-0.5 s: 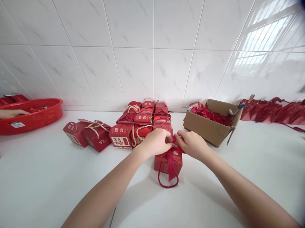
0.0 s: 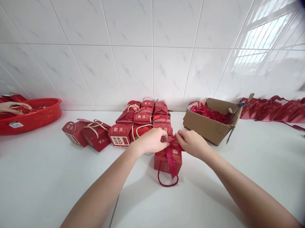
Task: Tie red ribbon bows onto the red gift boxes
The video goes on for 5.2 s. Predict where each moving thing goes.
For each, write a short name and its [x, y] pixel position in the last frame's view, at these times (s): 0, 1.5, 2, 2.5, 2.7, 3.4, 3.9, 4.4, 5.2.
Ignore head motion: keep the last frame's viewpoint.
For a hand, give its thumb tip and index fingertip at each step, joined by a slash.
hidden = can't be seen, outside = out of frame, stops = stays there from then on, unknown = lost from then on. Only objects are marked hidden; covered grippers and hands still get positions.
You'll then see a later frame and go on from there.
red gift box with red cord handle: [168, 160] [168, 159] [168, 160] [168, 160] [168, 159] [168, 160] [167, 164] [167, 170] [167, 170]
red satin ribbon bow: [171, 146] [170, 147] [169, 146] [170, 146] [170, 146] [170, 146] [169, 153] stops
left hand: [169, 145]/[165, 146] [167, 148]/[160, 150] [167, 149]/[162, 150] [166, 152]/[162, 147] [167, 150]/[159, 151] [171, 145]/[158, 147] [167, 151]/[157, 148] [171, 153]/[157, 149] [171, 157]/[157, 147]
right hand: [179, 136]/[185, 143] [178, 142]/[175, 141] [177, 143]/[175, 143] [176, 140]/[176, 140] [176, 137]/[173, 139] [175, 146]/[179, 145] [177, 153]/[182, 157] [174, 154]/[185, 153] [171, 151]/[186, 148]

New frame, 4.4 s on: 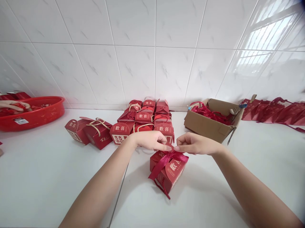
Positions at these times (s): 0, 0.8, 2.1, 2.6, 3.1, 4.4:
red gift box with red cord handle: [168, 169] [168, 169] [168, 161] [171, 161] [172, 159] [166, 160]
red satin ribbon bow: [171, 155] [171, 154] [169, 149] [172, 150] [174, 145] [174, 145]
left hand: [172, 152]/[158, 148] [172, 156]/[158, 146] [162, 152]/[151, 146] [166, 149]/[153, 150] [173, 141]/[167, 139] [167, 148]/[165, 149]
right hand: [175, 153]/[186, 152] [172, 150]/[187, 147] [172, 146]/[190, 143] [177, 142]/[193, 143] [176, 133]/[179, 140] [179, 147]/[186, 150]

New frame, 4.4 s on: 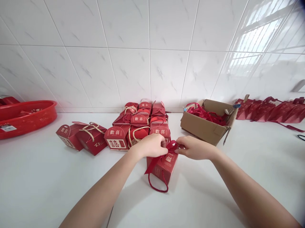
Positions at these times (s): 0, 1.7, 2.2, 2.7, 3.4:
red gift box with red cord handle: [162, 165] [254, 171] [262, 130] stops
red satin ribbon bow: [171, 148] [257, 154] [271, 124] stops
right hand: [176, 150]/[182, 153] [264, 160]/[253, 147] [245, 146]/[255, 137] [248, 145]/[265, 137] [243, 106]/[244, 99]

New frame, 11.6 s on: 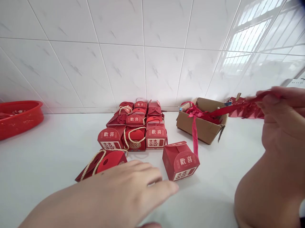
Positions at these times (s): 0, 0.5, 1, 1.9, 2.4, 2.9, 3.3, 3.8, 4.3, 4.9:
red gift box with double-happiness label: [181, 161] [182, 162] [170, 165] [170, 167] [170, 168] [170, 169] [172, 168] stops
long red satin ribbon: hidden hidden [249, 191] [200, 191] [196, 189] [195, 188] [190, 187] [185, 142] [201, 150] [194, 158]

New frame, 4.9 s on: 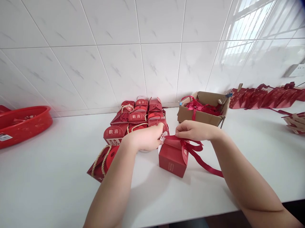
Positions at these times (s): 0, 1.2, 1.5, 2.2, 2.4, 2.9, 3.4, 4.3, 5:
long red satin ribbon: [193, 147] [194, 146] [194, 146] [193, 146] [194, 146] [194, 148] [194, 148] [192, 151] [163, 142]
right hand: [178, 136]/[187, 138] [178, 133]/[187, 135] [176, 134]/[184, 139] [177, 135]/[186, 139] [177, 134]/[186, 140] [175, 135]/[187, 141] [174, 136]/[186, 141] [168, 141]/[180, 142] [187, 151]/[177, 135]

